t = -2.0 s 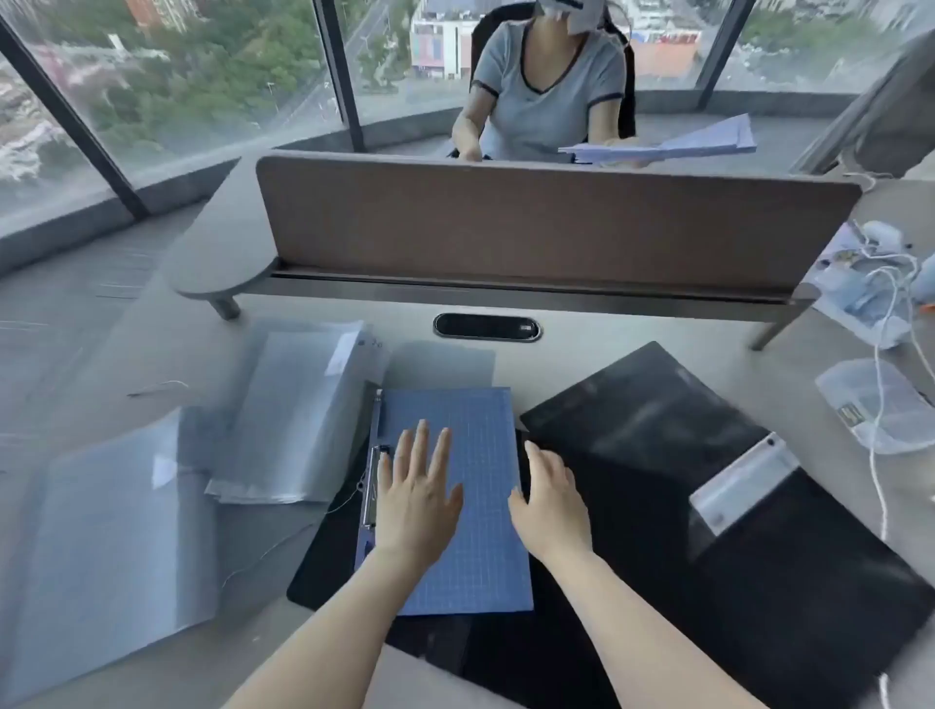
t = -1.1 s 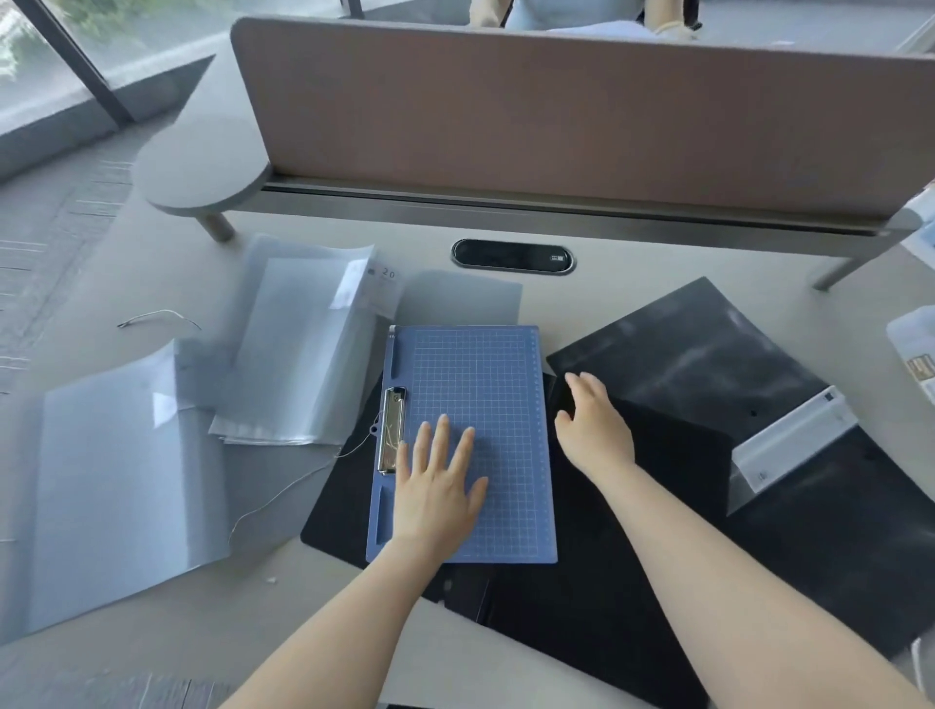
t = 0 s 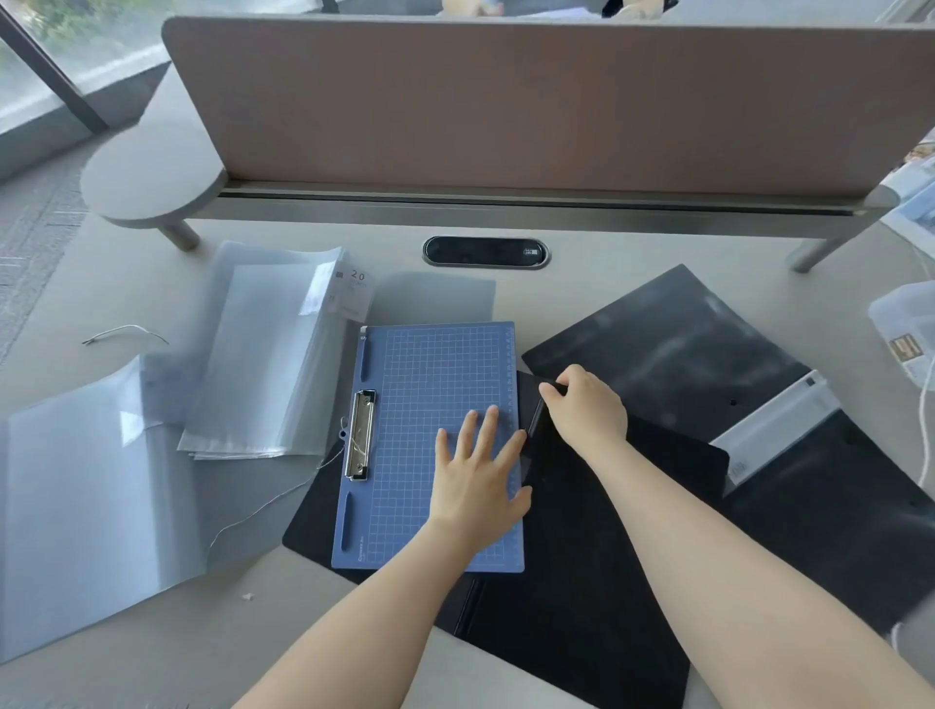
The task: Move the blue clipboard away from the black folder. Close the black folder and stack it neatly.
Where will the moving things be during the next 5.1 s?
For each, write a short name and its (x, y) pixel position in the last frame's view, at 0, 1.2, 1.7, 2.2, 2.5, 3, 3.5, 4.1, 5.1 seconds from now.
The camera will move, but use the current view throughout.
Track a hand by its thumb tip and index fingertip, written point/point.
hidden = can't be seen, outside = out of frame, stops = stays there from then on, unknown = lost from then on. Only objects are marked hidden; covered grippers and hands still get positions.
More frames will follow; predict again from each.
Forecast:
blue clipboard: (432, 441) (430, 472) (433, 499) (433, 499) (433, 499) (433, 499) (433, 499) hidden hidden
plain black folder: (538, 534) (698, 530) (746, 534) (726, 537) (617, 515) (492, 397) (411, 449) (410, 463) (431, 474)
left hand: (524, 486)/(514, 435) (533, 464)/(506, 425) (718, 407)/(696, 360) (757, 360)/(758, 283) (641, 308)/(655, 295) (424, 264)/(444, 239) (351, 333)/(358, 329) (331, 436)/(351, 401) (350, 438)/(343, 429)
right hand: (546, 380)/(562, 384) (757, 329)/(763, 354) (821, 278)/(846, 314) (763, 210)/(781, 237) (677, 204)/(699, 193) (611, 303)/(650, 271) (518, 402)/(505, 393) (497, 443)/(490, 443) (522, 445)/(525, 424)

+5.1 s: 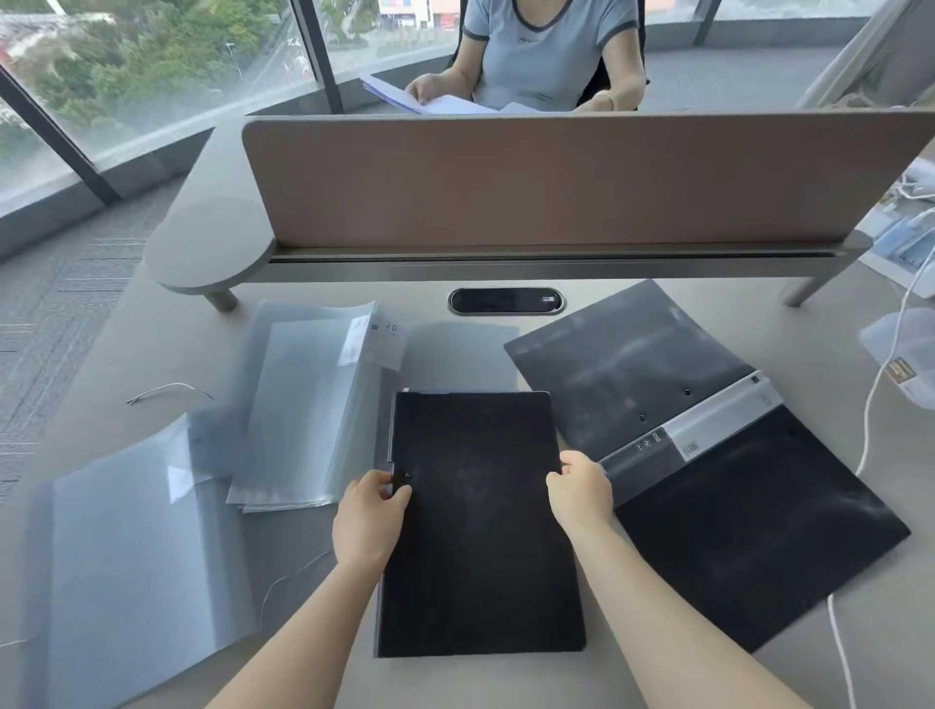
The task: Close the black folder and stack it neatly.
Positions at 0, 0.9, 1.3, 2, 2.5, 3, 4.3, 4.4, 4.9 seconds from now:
black folder with gray spine label: (694, 439) (694, 439) (640, 445) (631, 448) (647, 428) (667, 371) (498, 437) (491, 456) (482, 506)
left hand: (398, 484)/(388, 475) (605, 453)/(592, 424) (655, 468)/(634, 417) (660, 461)/(641, 412) (690, 456)/(661, 404) (745, 423)/(716, 361) (447, 419)/(441, 413) (435, 440)/(431, 436) (415, 484)/(412, 500)
right hand: (563, 481)/(562, 461) (715, 441)/(727, 408) (755, 421)/(771, 389) (774, 393)/(781, 375) (819, 359)/(808, 367) (894, 280)/(883, 290) (611, 420)/(608, 395) (593, 441)/(590, 417) (563, 484)/(555, 464)

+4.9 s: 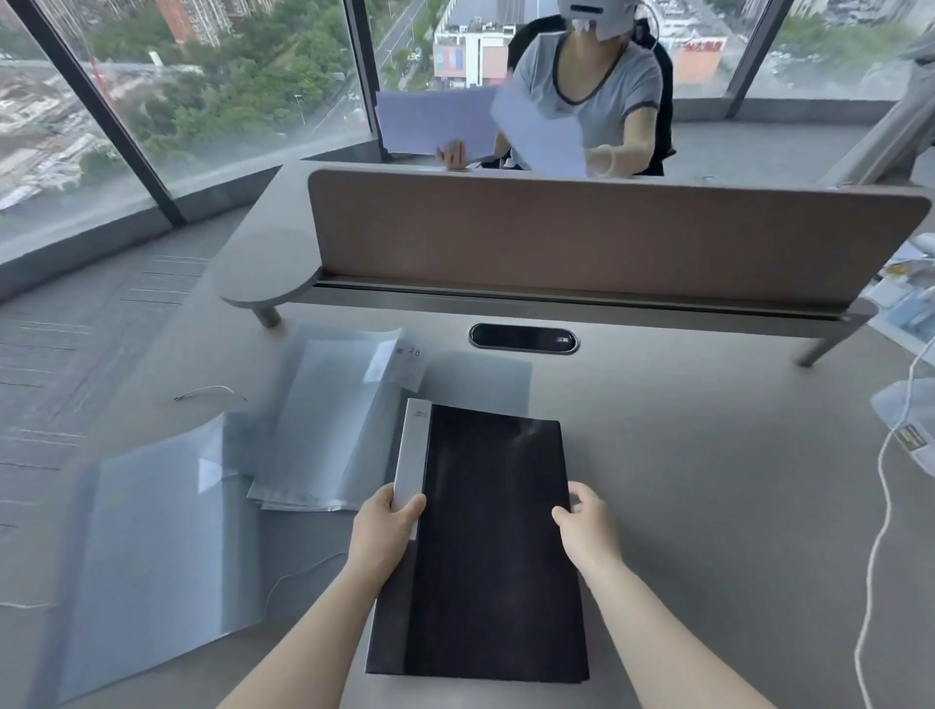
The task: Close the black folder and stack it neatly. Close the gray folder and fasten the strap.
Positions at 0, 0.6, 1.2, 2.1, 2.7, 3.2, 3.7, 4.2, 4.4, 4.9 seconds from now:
black folder with gray spine label: (482, 534) (480, 539) (482, 541) (623, 557) (614, 539) stops
left hand: (420, 497)/(416, 511) (414, 505)/(398, 524) (410, 519)/(420, 516) (537, 520)/(543, 522) (503, 515)/(492, 504) (374, 492)/(354, 471) (377, 488)/(353, 450) (355, 495)/(332, 461) (353, 493)/(325, 467) (352, 492)/(322, 470)
right hand: (560, 514)/(555, 494) (558, 513)/(564, 498) (571, 529)/(585, 521) (696, 534)/(700, 533) (631, 478)/(626, 464) (472, 478)/(479, 440) (468, 487)/(500, 460) (481, 469)/(503, 455) (481, 469)/(491, 469) (488, 470)/(479, 460)

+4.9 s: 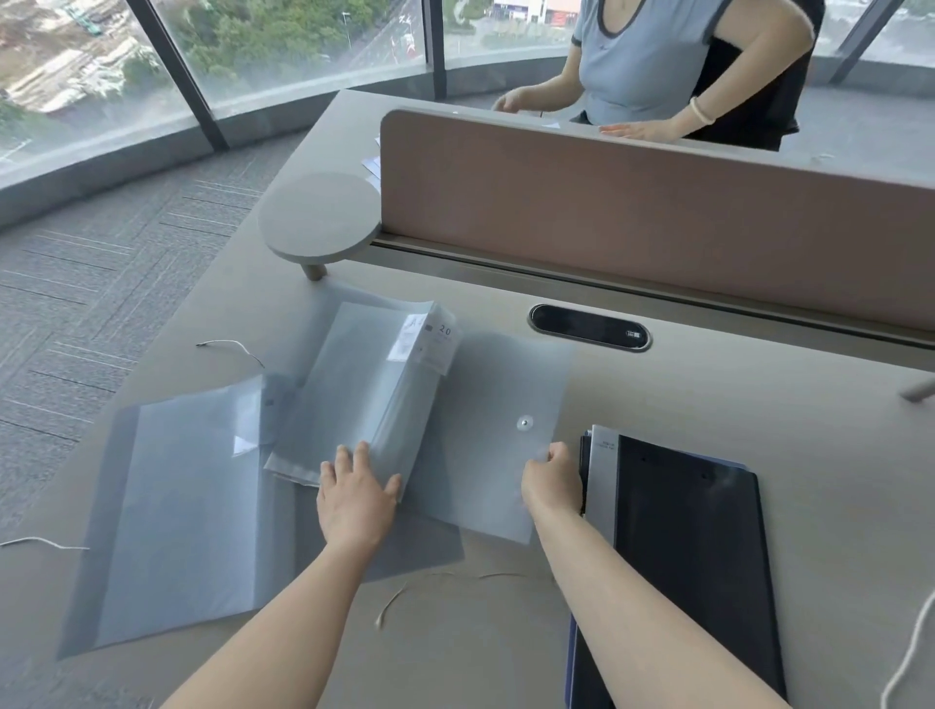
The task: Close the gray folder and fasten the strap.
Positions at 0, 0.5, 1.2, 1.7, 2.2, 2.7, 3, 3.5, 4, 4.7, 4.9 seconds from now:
translucent gray folder with string: (409, 399) (419, 371) (443, 355) (446, 422) (423, 501) (407, 532) (413, 528) (415, 522) stops
left hand: (394, 476)/(363, 446) (384, 429)/(351, 409) (346, 419)/(347, 385) (365, 480)/(368, 444) (361, 544)/(360, 530) (351, 568)/(319, 549) (379, 563)/(331, 509) (456, 563)/(452, 500) stops
right hand: (544, 475)/(533, 461) (566, 428)/(550, 412) (558, 413)/(546, 398) (538, 450)/(545, 409) (517, 515)/(513, 488) (513, 550)/(510, 558) (510, 541)/(521, 554) (510, 508)/(502, 520) (485, 486)/(484, 493) (481, 512)/(488, 529) (503, 496)/(503, 508)

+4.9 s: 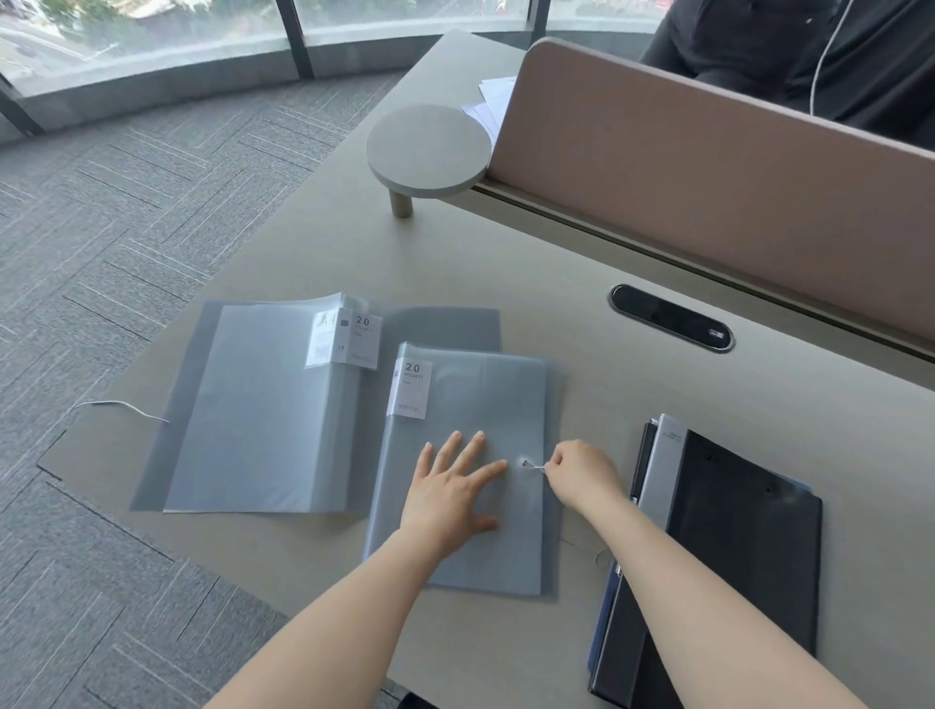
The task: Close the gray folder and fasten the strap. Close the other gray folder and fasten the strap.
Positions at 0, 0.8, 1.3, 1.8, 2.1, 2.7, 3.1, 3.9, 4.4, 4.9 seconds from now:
translucent gray folder with string: (465, 465) (464, 466) (464, 475) (501, 446) (610, 467) (714, 574) (710, 588) (723, 553) stops
left hand: (497, 517)/(502, 456) (440, 462)/(416, 412) (404, 445)/(388, 465) (427, 407)/(419, 417) (528, 426)/(523, 430) (640, 522)/(626, 520) (637, 537)/(626, 533) (538, 505)/(534, 499) (381, 468)/(347, 425) (362, 470)/(314, 418)
right hand: (555, 462)/(553, 474) (571, 458)/(557, 462) (555, 491)/(555, 490) (606, 443)/(615, 455) (722, 474)/(718, 492) (819, 603)/(824, 625) (819, 613)/(817, 634) (680, 483)/(663, 474) (505, 463)/(513, 434) (495, 441)/(490, 440)

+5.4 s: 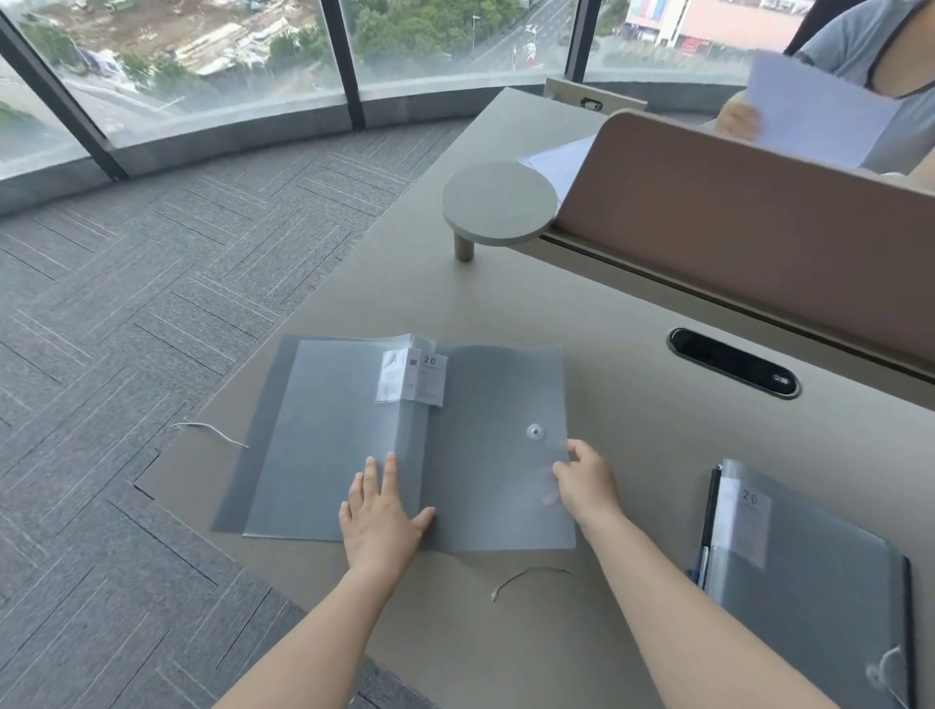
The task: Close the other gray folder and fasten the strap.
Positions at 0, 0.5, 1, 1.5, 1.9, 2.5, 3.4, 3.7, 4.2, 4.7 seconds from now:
translucent gray folder with string: (412, 441) (480, 382) (579, 356) (546, 461) (510, 499) (504, 494) stops
left hand: (428, 499)/(381, 449) (430, 421)/(384, 396) (500, 416)/(484, 383) (500, 492)/(485, 475) (464, 523)/(447, 514) (460, 508)/(430, 460) (538, 527)/(527, 459) (538, 527)/(516, 451) stops
right hand: (565, 472)/(552, 453) (627, 417)/(614, 397) (695, 409)/(685, 382) (646, 493)/(629, 473) (615, 524)/(598, 501) (614, 508)/(613, 511) (557, 458)/(546, 454) (536, 476)/(529, 474) (589, 485)/(586, 481) (558, 451)/(557, 447)

